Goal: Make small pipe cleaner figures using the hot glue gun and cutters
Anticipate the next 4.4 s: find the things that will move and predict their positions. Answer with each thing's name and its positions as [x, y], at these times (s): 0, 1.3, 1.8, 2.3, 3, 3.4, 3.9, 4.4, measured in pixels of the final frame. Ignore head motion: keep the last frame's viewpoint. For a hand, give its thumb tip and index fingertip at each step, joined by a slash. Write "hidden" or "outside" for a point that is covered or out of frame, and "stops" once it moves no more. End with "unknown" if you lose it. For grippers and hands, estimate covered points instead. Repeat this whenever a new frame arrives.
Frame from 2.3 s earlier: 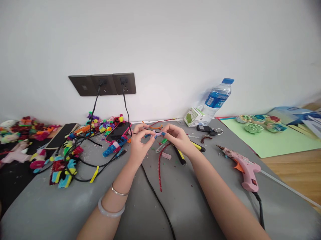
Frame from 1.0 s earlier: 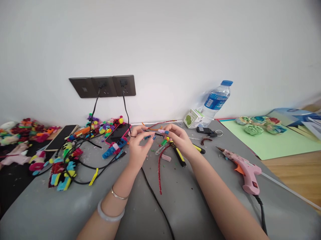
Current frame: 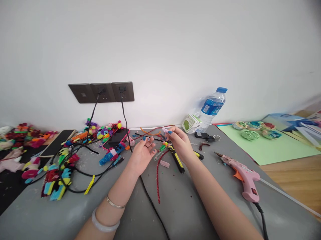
short pale pink pipe cleaner piece: [166, 131] [156, 136] [154, 135] [154, 135] [160, 145] [164, 144] [163, 160] [163, 161]
left hand: [149, 137]/[147, 140] [156, 141]/[155, 143] [155, 142]/[155, 139] [155, 142]/[155, 140] [138, 134]/[140, 136] [138, 134]/[141, 137] stops
right hand: [168, 131]/[169, 135] [160, 137]/[161, 140] [158, 137]/[160, 139] [158, 138]/[161, 139] [164, 149]/[166, 147] [165, 151]/[168, 150] [168, 159]/[165, 157] [170, 162]/[171, 161]

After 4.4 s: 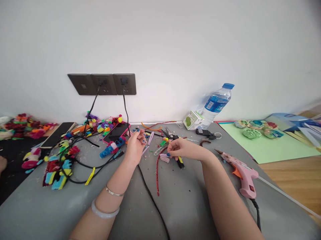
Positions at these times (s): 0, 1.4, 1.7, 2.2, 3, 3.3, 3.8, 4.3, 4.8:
short pale pink pipe cleaner piece: [164, 155] [164, 157] [166, 151] [168, 148] stops
long pale pink pipe cleaner piece: [145, 150] [145, 150] [145, 150] [145, 150] [149, 140] [156, 144] [160, 141] [177, 131] [167, 134]
wide folded pale pink pipe cleaner piece: [165, 159] [165, 159] [165, 159] [165, 159] [165, 159] [165, 159] [165, 159] [164, 159] [161, 142]
left hand: [141, 129]/[142, 132] [143, 132]/[144, 132] [140, 129]/[140, 130] [147, 141]/[146, 142] [149, 140]/[149, 141] [155, 137]/[153, 134] [159, 140]/[155, 141] [165, 161]/[166, 160] [160, 144]/[161, 141]
right hand: [170, 157]/[171, 156] [172, 158]/[172, 160] [171, 154]/[173, 155] [170, 144]/[173, 151] [174, 129]/[173, 135] [179, 128]/[174, 125] [162, 138]/[162, 139] [172, 129]/[172, 130] [168, 133]/[165, 133]

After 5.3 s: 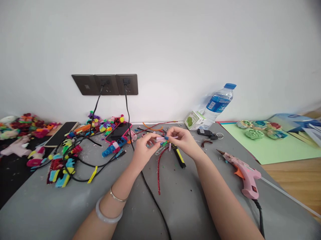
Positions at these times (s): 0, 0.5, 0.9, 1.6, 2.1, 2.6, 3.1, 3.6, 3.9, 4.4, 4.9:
long pale pink pipe cleaner piece: [170, 137] [166, 139] [167, 139] [175, 141] [176, 140] [173, 136] [168, 140] [163, 139] [166, 141] [166, 143] [164, 138]
wide folded pale pink pipe cleaner piece: [160, 139] [160, 141] [160, 140] [164, 147] [164, 147] [168, 155] [172, 159] stops
left hand: [159, 143]/[161, 139] [160, 142]/[161, 140] [160, 140]/[158, 138] [164, 146]/[162, 144] [164, 144]/[163, 143] [170, 153]/[170, 151] [165, 140]/[161, 142] [162, 139]/[158, 142] [168, 144]/[162, 148] [168, 148]/[165, 152] [159, 141]/[161, 143]
right hand: [165, 137]/[169, 139] [165, 137]/[168, 140] [166, 139]/[166, 140] [169, 145]/[170, 148] [170, 144]/[170, 146] [166, 138]/[167, 140] [163, 141]/[164, 142] [168, 135]/[168, 135] [167, 137]/[167, 136] [165, 140]/[164, 140] [167, 136]/[168, 136]

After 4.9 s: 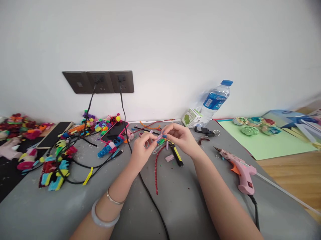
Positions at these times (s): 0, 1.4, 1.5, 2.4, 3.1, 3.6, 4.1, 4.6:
left hand: [156, 140]/[158, 142] [158, 140]/[159, 138] [159, 141]/[159, 139] [134, 131]/[130, 122] [128, 132]/[120, 123] [134, 131]/[135, 123] [160, 142]/[160, 141] [161, 140]/[158, 142]

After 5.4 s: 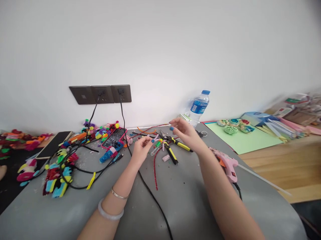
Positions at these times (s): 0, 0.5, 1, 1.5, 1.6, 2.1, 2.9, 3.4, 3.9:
pink hot glue gun: [227, 163] [227, 164] [237, 134] [175, 128] [177, 127] [169, 132] [167, 132] stops
long pale pink pipe cleaner piece: [155, 138] [157, 139] [152, 134] [146, 135] stops
left hand: [154, 140]/[153, 142] [156, 142]/[154, 144] [152, 137]/[150, 140] [146, 133]/[145, 137] stops
right hand: [169, 129]/[170, 125] [221, 167]/[232, 178] [220, 143]/[221, 144] [177, 131]/[170, 140] [180, 132]/[175, 143] [174, 138]/[177, 156] [173, 139]/[179, 156] [173, 139]/[173, 152] [174, 138]/[176, 153]

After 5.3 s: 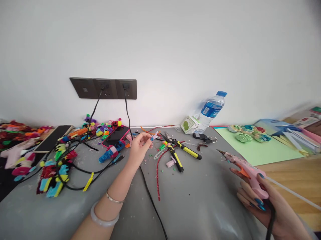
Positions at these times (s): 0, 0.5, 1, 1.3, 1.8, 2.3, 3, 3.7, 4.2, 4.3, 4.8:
pink hot glue gun: [249, 173] [238, 168] [231, 169] stops
right hand: [252, 170]/[231, 170] [238, 163]/[234, 180] [238, 172]/[244, 180] [188, 139]/[185, 138] [159, 134]/[160, 135] [158, 135]/[160, 137] [158, 134]/[160, 138] [160, 135]/[160, 136] stops

